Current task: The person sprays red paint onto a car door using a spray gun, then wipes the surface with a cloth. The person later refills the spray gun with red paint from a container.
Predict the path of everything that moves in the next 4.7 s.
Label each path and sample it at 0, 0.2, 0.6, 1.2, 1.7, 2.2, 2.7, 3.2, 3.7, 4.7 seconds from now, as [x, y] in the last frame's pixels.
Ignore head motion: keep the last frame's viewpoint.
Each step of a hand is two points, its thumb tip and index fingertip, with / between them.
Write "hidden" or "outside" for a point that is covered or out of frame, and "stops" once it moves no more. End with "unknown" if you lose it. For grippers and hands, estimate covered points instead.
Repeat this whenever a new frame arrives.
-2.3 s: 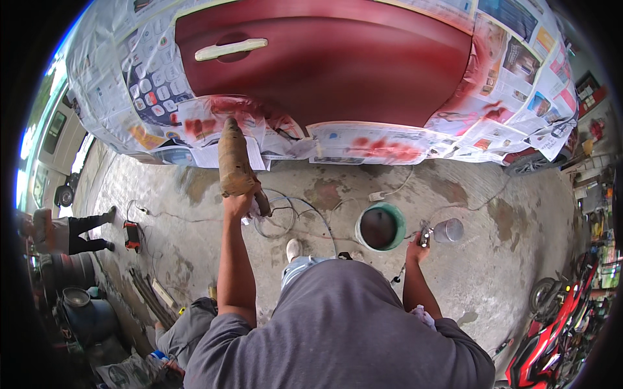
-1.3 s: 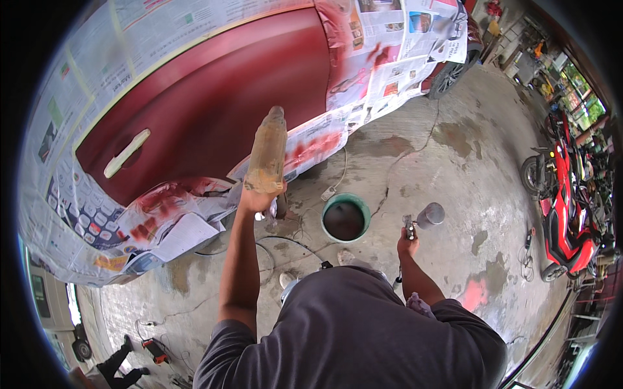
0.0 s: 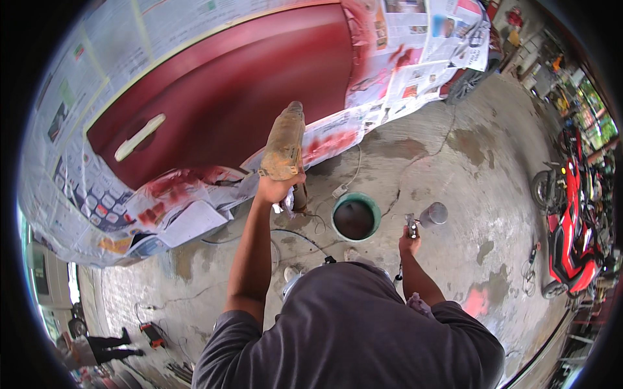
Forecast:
worn tan heat gun: [284, 148] [254, 172] [184, 214] [195, 215] [239, 166] [397, 212] [395, 225] [388, 213] stops
metal spray gun with cup: [416, 223] [412, 219] [398, 211] [397, 216] [400, 217] [420, 268] [414, 302] [453, 288] [526, 245] [556, 162]
crumpled stained rag: [285, 202] [258, 223] [211, 246] [217, 257] [265, 214] [382, 249] [391, 245] [409, 262] [496, 231] [523, 131]
white and pink wiping cloth: [420, 305] [424, 299] [423, 289] [420, 294] [408, 309] hidden hidden hidden hidden hidden
round spray gun cup lid: [438, 212] [432, 206] [416, 195] [414, 199] [419, 203] [439, 271] [428, 318] [468, 304] [539, 259] [567, 169]
left hand: [301, 179]/[300, 166] [274, 196]/[270, 186] [208, 223]/[205, 218] [216, 230]/[213, 225] [252, 189]/[257, 176] [387, 242]/[385, 227] [387, 237]/[382, 230] [404, 267]/[405, 268] [503, 240]/[499, 244] [516, 132]/[514, 136]
right hand: [405, 226]/[413, 224] [399, 223]/[405, 221] [385, 216]/[392, 212] [384, 221]/[391, 217] [389, 223]/[397, 216] [409, 268]/[416, 267] [404, 299]/[409, 299] [448, 285]/[446, 286] [525, 239]/[520, 240] [553, 159]/[552, 160]

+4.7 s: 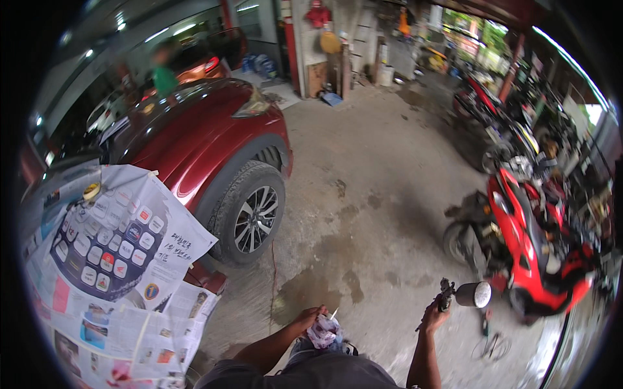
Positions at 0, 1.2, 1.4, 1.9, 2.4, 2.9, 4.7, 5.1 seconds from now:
metal spray gun with cup: [451, 295] [336, 84] [323, 83] [280, 79] [253, 78] [226, 77] [128, 115] [132, 111]
crumpled stained rag: [324, 333] [163, 64] [192, 54] hidden hidden hidden hidden hidden
round spray gun cup lid: [482, 295] [343, 71] [329, 71] [283, 71] [252, 73] [226, 72] [127, 114] [132, 108]
left hand: [326, 312]/[328, 316] [159, 86]/[160, 99] [236, 69]/[233, 74] [287, 76]/[288, 79] [264, 71]/[267, 76] [229, 73]/[231, 76] [135, 145]/[136, 145] [112, 139]/[112, 141]
right hand: [439, 296]/[438, 298] [334, 89]/[336, 91] [319, 88]/[320, 90] [280, 82]/[279, 81] [255, 80]/[253, 79] [227, 78]/[226, 79] [129, 116]/[128, 116] [132, 112]/[132, 111]

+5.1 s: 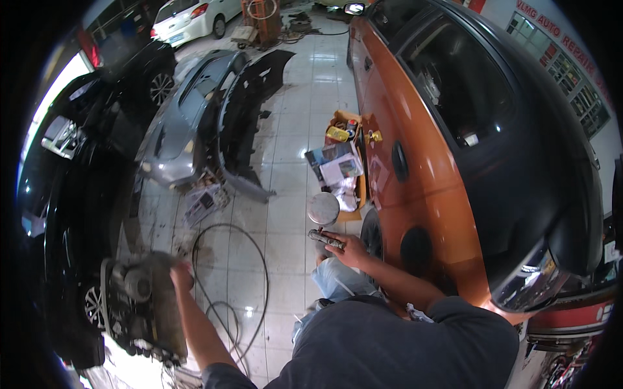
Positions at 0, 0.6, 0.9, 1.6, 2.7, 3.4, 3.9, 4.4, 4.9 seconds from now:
metal spray gun with cup: [323, 231] [313, 105] [312, 74] [318, 37] [337, 12] [329, 5] outside outside outside
white and pink wiping cloth: [418, 313] [361, 166] [334, 109] [334, 49] [347, 16] [342, 6] [332, 1] outside outside
round spray gun cup lid: [324, 206] [320, 91] [323, 65] [322, 32] [340, 10] [331, 3] outside outside outside
left hand: [186, 264]/[188, 268] [249, 240]/[249, 245] [224, 136]/[223, 138] [263, 84]/[265, 86] [298, 41]/[297, 43] [318, 2]/[318, 4] [300, 8]/[300, 9] outside outside
right hand: [326, 248]/[324, 235] [311, 111]/[312, 107] [308, 77]/[312, 74] [317, 38]/[319, 37] [335, 13]/[337, 13] [329, 5]/[330, 5] outside outside outside

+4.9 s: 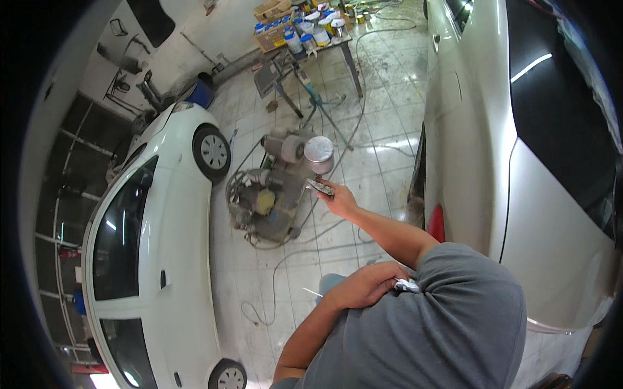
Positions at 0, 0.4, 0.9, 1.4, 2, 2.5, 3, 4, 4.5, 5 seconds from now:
metal spray gun with cup: [319, 181] [361, 124] [389, 77] [391, 18] outside outside outside outside [303, 1] [296, 0]
white and pink wiping cloth: [406, 286] [318, 149] [340, 55] [320, 35] [318, 22] stops
round spray gun cup lid: [318, 150] [363, 103] [400, 64] [394, 9] outside outside outside stops
left hand: [395, 287]/[407, 281] [294, 141]/[301, 146] [327, 52]/[323, 50] [316, 37]/[312, 36] outside outside [305, 0]/[308, 5] [299, 3]/[289, 6] [295, 2]/[288, 5] [293, 1]/[286, 5]
right hand: [319, 195]/[318, 183] [360, 134]/[360, 124] [383, 82]/[388, 77] [389, 21]/[390, 18] outside outside outside outside outside outside

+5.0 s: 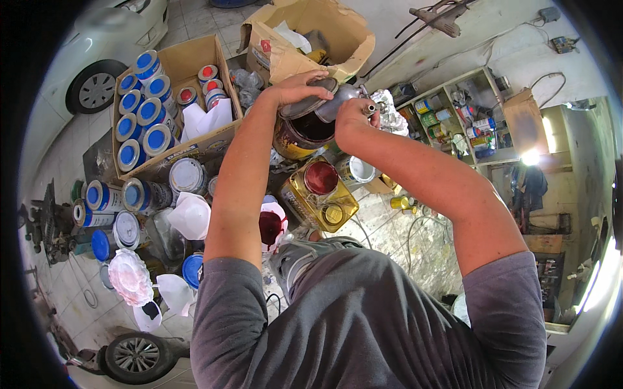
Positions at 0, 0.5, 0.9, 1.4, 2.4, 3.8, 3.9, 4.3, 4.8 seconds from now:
metal spray gun with cup: [349, 103] [351, 99] [350, 99] [348, 105] [353, 104] [403, 199] [411, 203] [284, 272] [229, 297]
large dusty paint can lid: [309, 98] [312, 95] [313, 96] [308, 96] [308, 93] [316, 116] stops
left hand: [329, 97]/[328, 74] [333, 95]/[331, 71] [334, 93]/[331, 75] [331, 92]/[330, 76] [329, 90]/[329, 79] [334, 108]/[320, 80] [332, 117]/[318, 113] [295, 292]/[300, 284] [235, 306]/[241, 310]
right hand: [375, 128]/[373, 129] [365, 129]/[366, 124] [364, 125]/[364, 122] [363, 133]/[363, 128] [365, 128]/[362, 120] [393, 216]/[396, 198] [400, 223]/[404, 203] [320, 301]/[298, 283] [278, 222]/[276, 215]

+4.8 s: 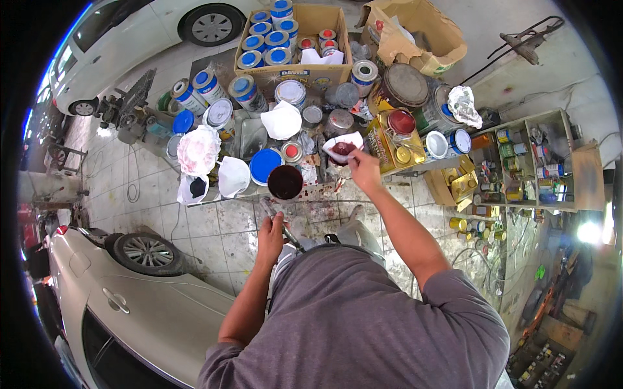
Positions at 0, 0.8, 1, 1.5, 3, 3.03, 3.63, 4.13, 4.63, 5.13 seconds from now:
metal spray gun with cup: [277, 204] [281, 227] [269, 239] [274, 242] [304, 198] [304, 198] [302, 194] [302, 192] [301, 191] [285, 193]
red-stained white paint strainer: [343, 149] [287, 185] [270, 194] [277, 196] [325, 163] [325, 163] [323, 157] [322, 156] [323, 153] [299, 147]
small clear paint container: hidden [339, 160] [339, 161] [348, 160] [354, 142] [354, 143] [354, 121] [337, 125] [340, 120] [376, 153]
left hand: [279, 213]/[282, 223] [276, 213]/[280, 213] [261, 223]/[267, 220] [265, 224]/[270, 222] [308, 198]/[311, 203] [307, 197]/[311, 203] [304, 192]/[308, 200] [305, 190]/[309, 196] [302, 189]/[306, 195] [286, 188]/[290, 191]
right hand: [350, 159]/[351, 154] [335, 189]/[353, 164] [325, 174]/[356, 156] [336, 166]/[357, 152] [373, 156]/[350, 130] [371, 155]/[348, 130] [346, 155]/[316, 136] [332, 161]/[301, 150] [339, 155]/[301, 145] [357, 168]/[393, 136]

